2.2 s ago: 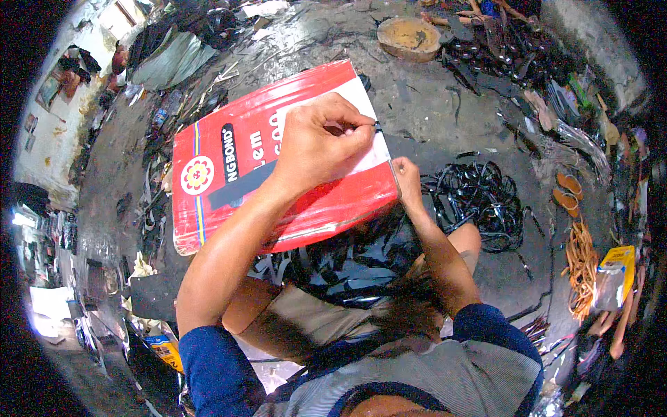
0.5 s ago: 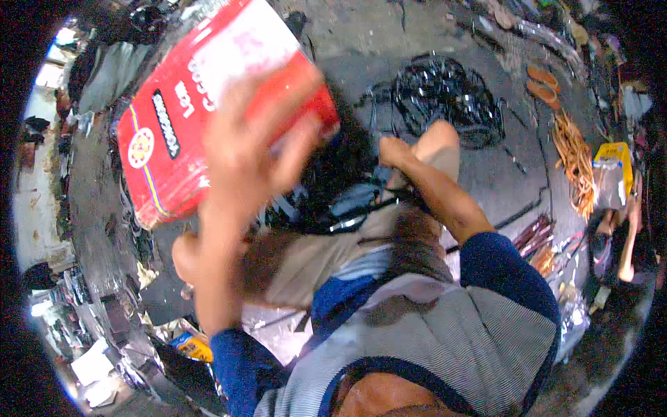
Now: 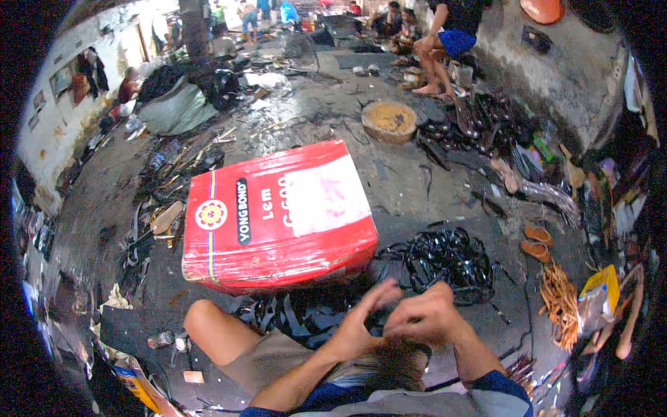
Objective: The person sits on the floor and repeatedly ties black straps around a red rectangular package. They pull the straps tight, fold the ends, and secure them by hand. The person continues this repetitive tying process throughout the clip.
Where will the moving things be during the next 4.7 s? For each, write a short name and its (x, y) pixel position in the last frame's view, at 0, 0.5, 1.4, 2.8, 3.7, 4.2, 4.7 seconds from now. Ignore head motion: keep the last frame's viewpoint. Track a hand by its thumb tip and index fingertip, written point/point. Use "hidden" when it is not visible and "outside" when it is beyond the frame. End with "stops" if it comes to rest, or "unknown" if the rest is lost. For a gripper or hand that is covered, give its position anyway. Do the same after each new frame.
black strap: (384, 332) (328, 232) (257, 219) (256, 216) (261, 223) (362, 272) hidden
left hand: (400, 333)/(392, 286) (224, 302)/(223, 305) (336, 208)/(333, 203) (342, 199)/(338, 200) (348, 195)/(348, 194) (333, 193)/(332, 196) (395, 268)/(392, 223)
right hand: (394, 323)/(394, 316) (455, 151)/(458, 146) (345, 203)/(348, 196) (349, 192)/(363, 189) (356, 175)/(360, 181) (379, 284)/(380, 286) (414, 264)/(415, 256)

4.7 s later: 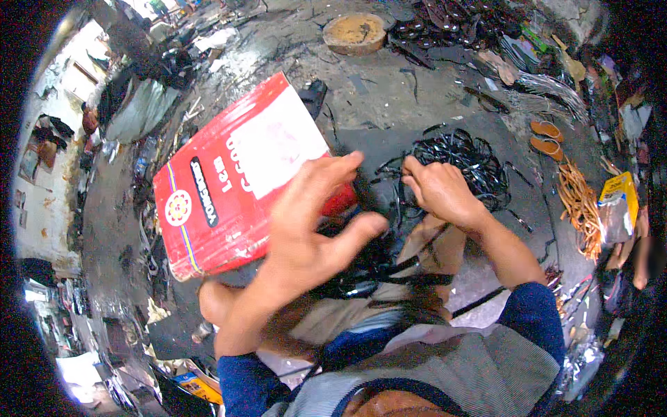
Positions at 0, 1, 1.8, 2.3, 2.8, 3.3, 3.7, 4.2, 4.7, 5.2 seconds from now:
black strap: hidden (396, 218) (373, 284) (370, 284) (212, 204) (214, 186) (215, 189) (210, 191) (217, 187) (220, 185)
left hand: (373, 211)/(355, 157) (323, 298)/(323, 305) (365, 294)/(357, 295) (367, 292)/(351, 253) (140, 259)/(147, 263) (275, 149)/(263, 120) (291, 143)/(288, 135) (295, 147)/(292, 134) (291, 140)/(289, 141) (299, 129)/(295, 133)
right hand: (411, 185)/(411, 175) (467, 83)/(477, 81) (390, 197)/(397, 190) (364, 280)/(362, 270) (336, 143)/(342, 141) (290, 133)/(292, 119) (300, 136)/(301, 123) (309, 139)/(305, 127) (309, 130)/(310, 124) (306, 116)/(322, 117)

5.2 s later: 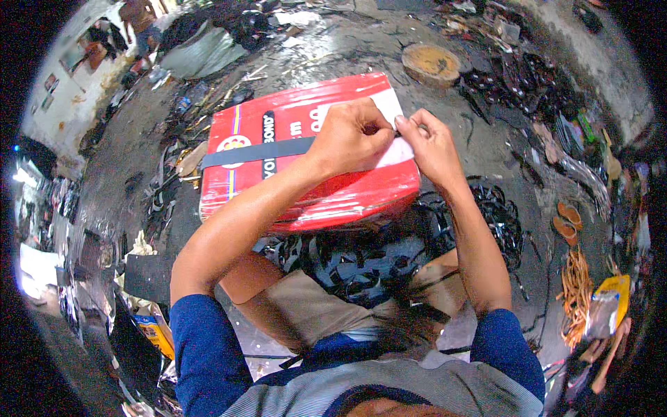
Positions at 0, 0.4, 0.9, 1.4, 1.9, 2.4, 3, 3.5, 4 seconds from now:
black strap: (289, 148) (300, 148) (291, 152) (400, 177) (464, 177) hidden hidden hidden hidden
black strap: hidden hidden hidden hidden hidden hidden (452, 207) (264, 167) (239, 173)
left hand: (388, 130)/(381, 132) (399, 129)/(392, 131) (394, 130)/(392, 132) (395, 129)/(396, 128) (391, 126)/(406, 122) (388, 164)/(410, 150) (369, 295)/(376, 279) (205, 159)/(206, 121) (311, 162)/(312, 151)
right hand: (395, 121)/(406, 129) (422, 107)/(418, 130) (400, 139)/(401, 144) (407, 214)/(408, 217) (501, 210)/(505, 211) (403, 242)/(414, 241) (569, 98)/(547, 86) (385, 121)/(379, 114) (331, 174)/(342, 160)

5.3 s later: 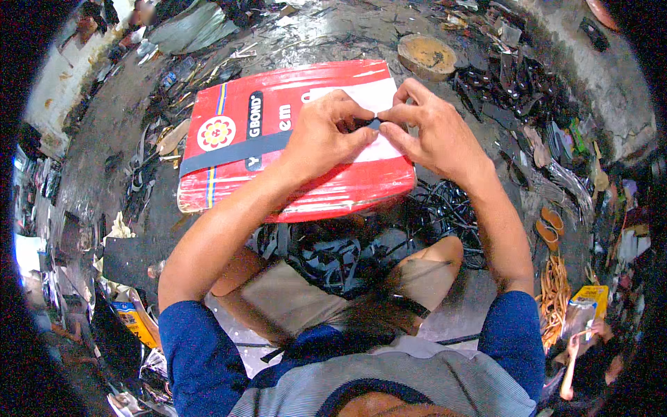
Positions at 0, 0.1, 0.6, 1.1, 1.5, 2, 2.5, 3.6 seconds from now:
black strap: (267, 144) (266, 144) (265, 144) (273, 145) (286, 139) (273, 145) (386, 161) hidden
left hand: (369, 127)/(366, 120) (369, 127)/(366, 120) (368, 118)/(361, 119) (384, 116)/(379, 116) (395, 114)/(391, 115) (392, 117)/(390, 117) (389, 115)/(388, 116) (396, 135)/(409, 115)
right hand: (390, 128)/(390, 116) (390, 125)/(390, 114) (385, 117)/(391, 109) (396, 106)/(402, 124) (431, 94)/(412, 118) (395, 120)/(395, 126) (385, 191)/(389, 195) (404, 209)/(401, 199)

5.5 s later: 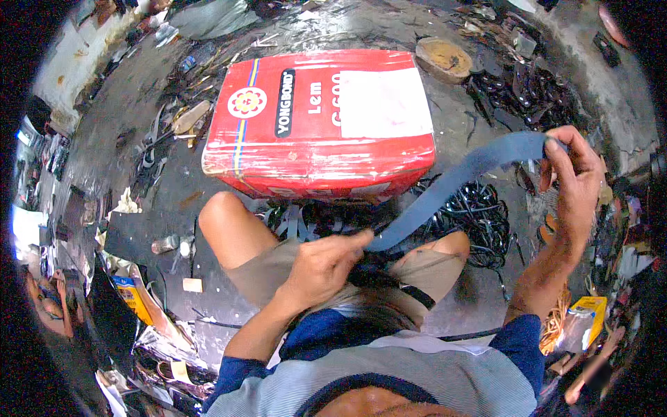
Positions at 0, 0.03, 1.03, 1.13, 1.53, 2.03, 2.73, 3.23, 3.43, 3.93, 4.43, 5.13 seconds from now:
black strap: (450, 182) (447, 181) (282, 111) (294, 109) (297, 117) (296, 114) (293, 115) (309, 112) (314, 110) (307, 111) (402, 145) (407, 144)
left hand: (357, 252)/(368, 234) (363, 261)/(375, 233) (367, 98)/(366, 77) (387, 104)/(385, 89) (389, 110)/(386, 102) (391, 108)/(386, 103) (390, 104)/(384, 104) (414, 102)/(410, 103) (420, 100)/(414, 101) (412, 101)/(411, 103) (411, 100)/(410, 100) (398, 105)/(410, 99)
right hand: (541, 144)/(540, 142) (539, 162)/(538, 157) (393, 103)/(398, 86) (398, 104)/(403, 89) (408, 112)/(409, 104) (407, 110)/(410, 99) (407, 96)/(421, 92) (429, 97)/(431, 110) (443, 93)/(432, 109) (415, 94)/(412, 100) (396, 174)/(396, 178) (428, 195)/(430, 195)

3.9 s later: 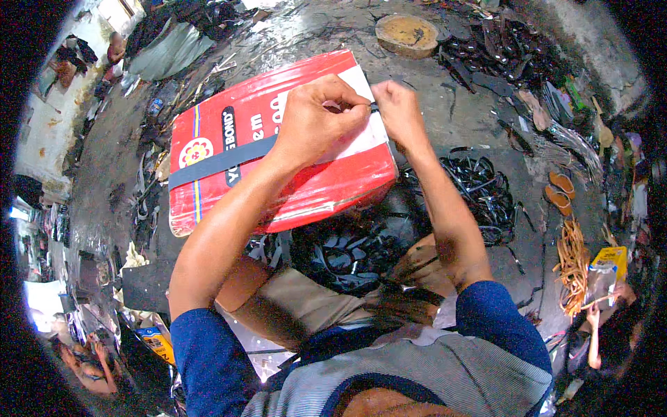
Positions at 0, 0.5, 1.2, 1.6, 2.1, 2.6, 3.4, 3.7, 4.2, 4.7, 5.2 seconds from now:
black strap: (258, 149) (376, 147) (387, 137) (437, 140) hidden hidden hidden hidden hidden hidden hidden
black strap: hidden hidden hidden hidden hidden (384, 247) (254, 148) (249, 146) (248, 148) (245, 144) (249, 136)
left hand: (363, 108)/(362, 111) (360, 108)/(360, 107) (347, 117)/(358, 106) (371, 129)/(383, 98) (356, 171)/(379, 148) (393, 278)/(388, 224) (181, 156)/(168, 135) (346, 118)/(343, 105) (345, 119)/(343, 107) (350, 119)/(344, 111) (347, 109)/(347, 110)
right hand: (371, 92)/(371, 98) (382, 172)/(383, 176) (421, 184)/(423, 184) (490, 176)/(493, 178) (384, 224)/(383, 212) (395, 247)/(398, 245) (357, 111)/(353, 101) (348, 110)/(354, 94) (362, 116)/(363, 103) (368, 112)/(368, 100) (370, 97)/(377, 85)

